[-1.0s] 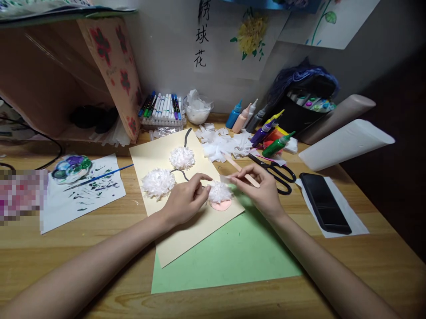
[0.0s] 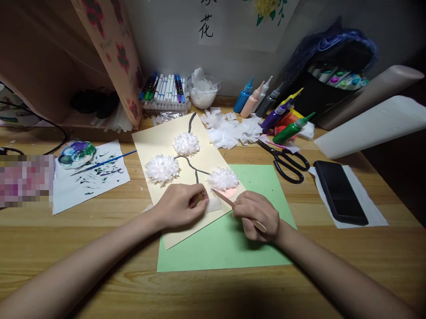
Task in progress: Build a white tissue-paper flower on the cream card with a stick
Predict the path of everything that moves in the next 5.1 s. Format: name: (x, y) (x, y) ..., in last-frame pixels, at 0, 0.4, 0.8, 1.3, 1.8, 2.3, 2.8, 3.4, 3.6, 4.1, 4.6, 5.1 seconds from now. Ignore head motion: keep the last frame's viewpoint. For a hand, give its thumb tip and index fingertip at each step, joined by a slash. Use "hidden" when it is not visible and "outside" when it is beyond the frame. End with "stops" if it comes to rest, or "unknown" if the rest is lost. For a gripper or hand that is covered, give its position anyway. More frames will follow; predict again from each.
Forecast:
wooden craft stick: (237, 208) (222, 216) (223, 212) (218, 183) (234, 184) (240, 204) (248, 189) (231, 211) (230, 206) (239, 191) (240, 199) (238, 186)
white tissue square: (213, 204) (212, 206) (213, 207) (213, 207) (213, 208) (214, 202) (220, 193) (214, 188) (214, 187) hidden hidden hidden
left hand: (204, 201)/(201, 204) (205, 203)/(199, 207) (203, 204)/(201, 207) (203, 203)/(202, 206) (203, 203)/(202, 206) (204, 197)/(202, 201) (209, 191)/(209, 194) (210, 183)/(206, 186) stops
right hand: (242, 217)/(233, 220) (221, 230)/(218, 226) (219, 218)/(216, 219) (220, 181)/(216, 192) (237, 178)/(232, 195) (240, 204)/(232, 212) (258, 184)/(243, 197) (231, 219)/(225, 217) (231, 213)/(224, 214) (234, 192)/(225, 191) (232, 199)/(226, 197) (234, 179)/(226, 185)

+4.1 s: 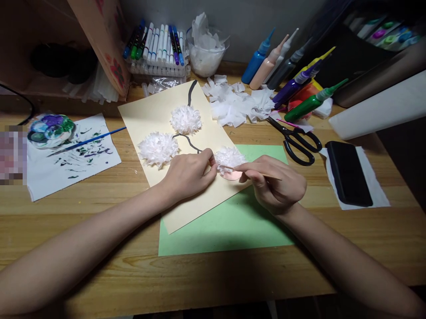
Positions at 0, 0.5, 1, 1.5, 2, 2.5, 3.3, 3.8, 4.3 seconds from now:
wooden craft stick: (253, 174) (253, 183) (250, 168) (264, 176) (274, 110) (255, 103) (271, 98) (264, 97) (299, 100)
left hand: (215, 165)/(209, 166) (214, 165)/(209, 165) (214, 165)/(209, 165) (214, 164)/(209, 164) (210, 155)/(208, 155) (209, 154)/(207, 157) (211, 157)/(208, 163) (220, 222)/(231, 207) (208, 203)/(226, 196)
right hand: (247, 175)/(234, 174) (245, 183)/(233, 180) (246, 160)/(234, 167) (268, 175)/(247, 175) (291, 111)/(281, 112) (245, 122)/(239, 127) (247, 124)/(246, 123) (245, 121)/(242, 122) (266, 115)/(270, 115)

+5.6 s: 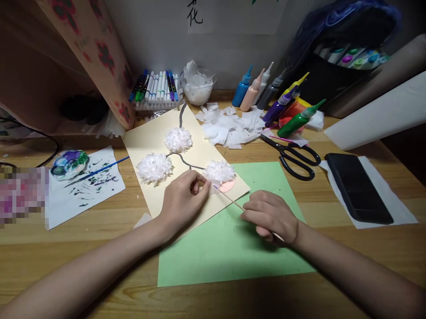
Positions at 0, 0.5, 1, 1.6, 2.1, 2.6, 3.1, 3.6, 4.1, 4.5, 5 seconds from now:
wooden craft stick: (248, 214) (243, 205) (248, 197) (244, 201) (242, 191) (241, 198) (268, 175) (249, 135) (269, 140) (262, 170) (269, 178)
white tissue square: hidden hidden hidden hidden hidden hidden hidden hidden (240, 159) (229, 192) (224, 198)
left hand: (206, 183)/(202, 188) (207, 182)/(203, 187) (206, 183)/(203, 187) (207, 182)/(202, 188) (208, 183)/(203, 187) (208, 183)/(203, 187) (203, 176)/(202, 186) (200, 176)/(200, 180) (198, 176)/(200, 176) (218, 195)/(222, 185) (215, 197)/(210, 205)
right hand: (263, 234)/(241, 221) (246, 214)/(235, 212) (257, 200)/(242, 206) (249, 206)/(237, 208) (247, 189)/(236, 199) (243, 200)/(233, 205) (279, 176)/(263, 179) (245, 148)/(240, 150) (253, 162)/(253, 158) (247, 196)/(247, 195) (252, 194)/(251, 179)

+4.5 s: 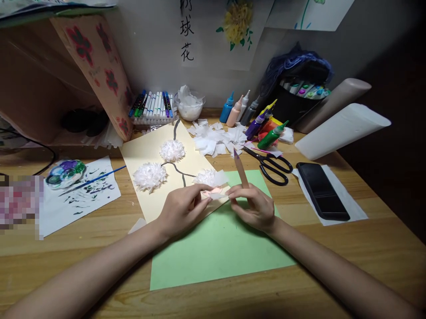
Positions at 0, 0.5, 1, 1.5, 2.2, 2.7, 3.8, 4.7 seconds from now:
wooden craft stick: (243, 176) (247, 183) (239, 211) (233, 198) (245, 197) (234, 191) (232, 180) (234, 191)
white tissue square: (219, 178) (219, 178) (219, 178) (219, 178) (219, 178) (219, 178) (221, 180) (222, 189)
left hand: (208, 199)/(211, 190) (205, 202)/(201, 209) (204, 193)/(200, 196) (197, 183)/(195, 193) stops
right hand: (232, 199)/(231, 197) (236, 197)/(233, 183) (235, 212)/(222, 208) (226, 199)/(217, 196) (237, 195)/(229, 196) (227, 191)/(219, 191) (224, 188)/(221, 181) (231, 197)/(226, 195)

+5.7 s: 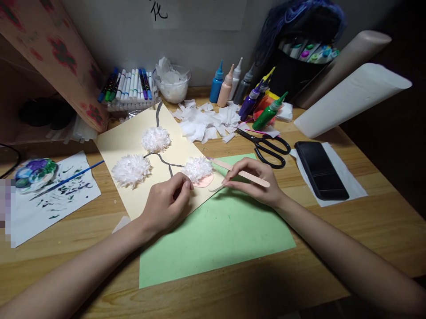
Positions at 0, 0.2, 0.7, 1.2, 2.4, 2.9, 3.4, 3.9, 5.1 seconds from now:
wooden craft stick: (241, 174) (233, 164) (268, 172) (245, 181) (244, 171) (245, 177) (243, 177) (239, 175) (240, 173)
white tissue square: (217, 187) (215, 177) (215, 175) (212, 175) hidden hidden hidden hidden hidden
left hand: (188, 184)/(188, 191) (193, 193)/(192, 200) (194, 195)/(193, 202) (200, 202)/(207, 198) (200, 207)/(213, 197) stops
right hand: (226, 184)/(231, 177) (220, 172)/(225, 167) (260, 171)/(246, 172) (239, 180)/(232, 188) (239, 169)/(234, 180) (240, 175)/(233, 186) (240, 176)/(235, 186) (236, 174)/(230, 185) (236, 172)/(231, 184)

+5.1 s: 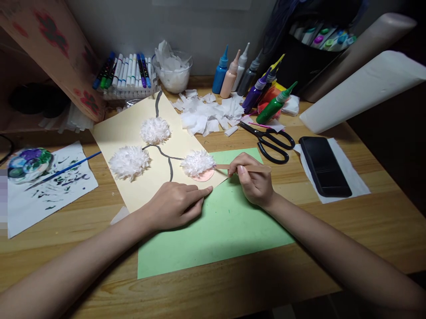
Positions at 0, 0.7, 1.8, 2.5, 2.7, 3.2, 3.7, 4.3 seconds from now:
wooden craft stick: (242, 167) (245, 168) (247, 136) (223, 175) (221, 174) (229, 172) (250, 196) (235, 187)
white tissue square: hidden hidden (234, 131) (202, 187) (202, 187) (208, 183) (211, 174) (207, 173)
left hand: (199, 201)/(213, 191) (199, 201)/(212, 191) (197, 200)/(213, 192) (196, 190)/(196, 185) (194, 189)/(196, 187) (199, 183)/(198, 185) (204, 175)/(200, 178) (200, 170)/(197, 172)
right hand: (238, 166)/(232, 178) (243, 166)/(235, 177) (237, 135)/(234, 135) (209, 187)/(215, 185) (204, 191)/(213, 183) (218, 179)/(220, 177) (246, 193)/(234, 202) (228, 184)/(225, 195)

